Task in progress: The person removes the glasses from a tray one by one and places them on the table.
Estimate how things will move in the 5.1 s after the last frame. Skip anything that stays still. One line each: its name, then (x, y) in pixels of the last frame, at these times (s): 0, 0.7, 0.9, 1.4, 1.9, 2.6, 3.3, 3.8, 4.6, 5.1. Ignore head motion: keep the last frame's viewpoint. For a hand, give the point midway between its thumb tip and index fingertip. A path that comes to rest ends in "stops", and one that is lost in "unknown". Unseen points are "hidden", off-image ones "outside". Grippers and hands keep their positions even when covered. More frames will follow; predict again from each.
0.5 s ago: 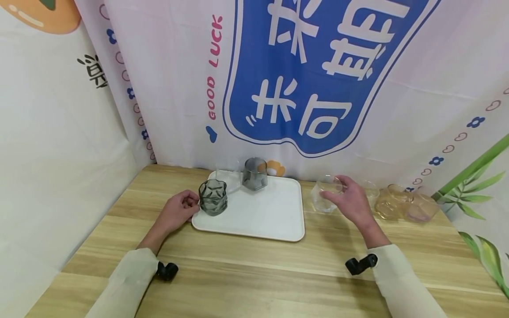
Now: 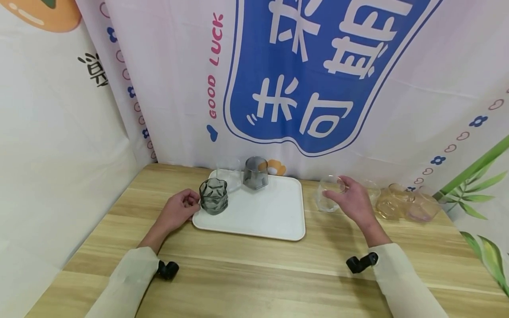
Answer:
right hand: (324, 184) (329, 184) (329, 184) (328, 182) (317, 177) (261, 191) (228, 193) (216, 190) (209, 190) (209, 190)

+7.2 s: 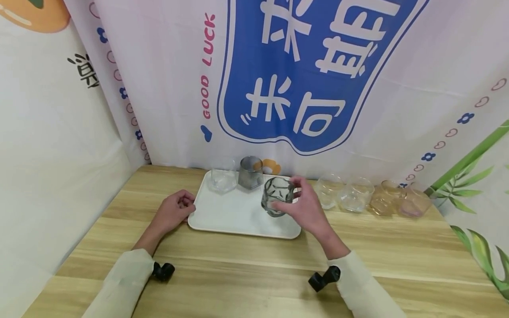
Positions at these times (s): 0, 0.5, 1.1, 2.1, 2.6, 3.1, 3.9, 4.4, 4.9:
dark green textured glass: (278, 196) (311, 200) (342, 205) (395, 218) (410, 222) (415, 224) stops
right hand: (273, 193) (306, 198) (338, 201) (393, 216) (411, 219) (419, 220) (422, 219) (419, 206) (372, 203)

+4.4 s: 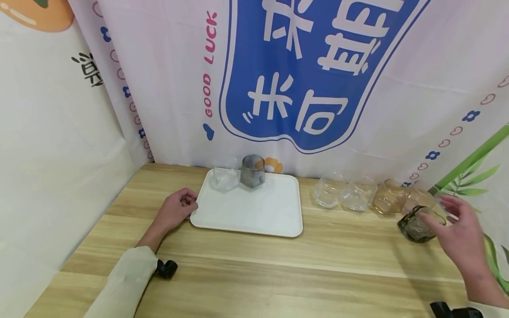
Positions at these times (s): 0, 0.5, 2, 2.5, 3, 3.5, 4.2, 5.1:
smoky gray faceted glass: (253, 171) (253, 171) (253, 171) (253, 171) (252, 172) (253, 172) (257, 174) (277, 187)
right hand: (423, 205) (375, 202) (266, 180) (252, 170) (246, 168) (246, 167) (251, 168) (273, 182)

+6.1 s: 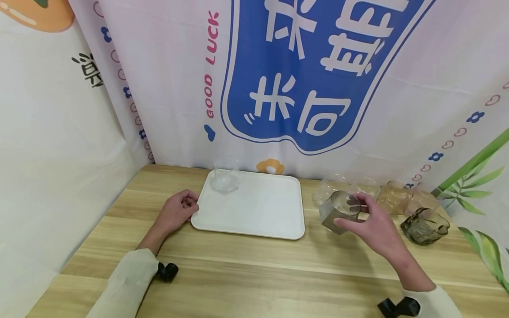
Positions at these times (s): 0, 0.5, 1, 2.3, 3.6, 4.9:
smoky gray faceted glass: (340, 212) (367, 220) (388, 221) (394, 223) stops
right hand: (336, 206) (365, 215) (385, 219) (391, 217) (327, 208) (248, 189)

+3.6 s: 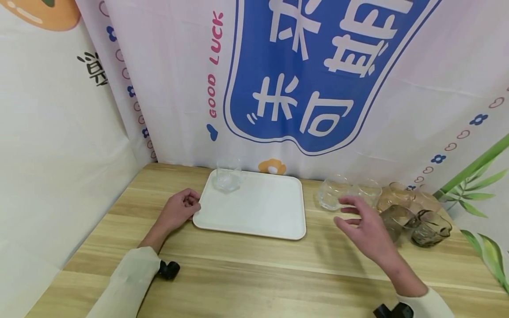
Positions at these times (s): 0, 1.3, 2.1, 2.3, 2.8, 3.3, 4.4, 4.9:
clear faceted glass: (228, 175) (228, 175) (228, 175) (228, 175) (228, 177) (229, 177) (271, 183) (304, 201)
right hand: (329, 208) (250, 188) (229, 171) (226, 170) (224, 168) (224, 170) (262, 178) (297, 196)

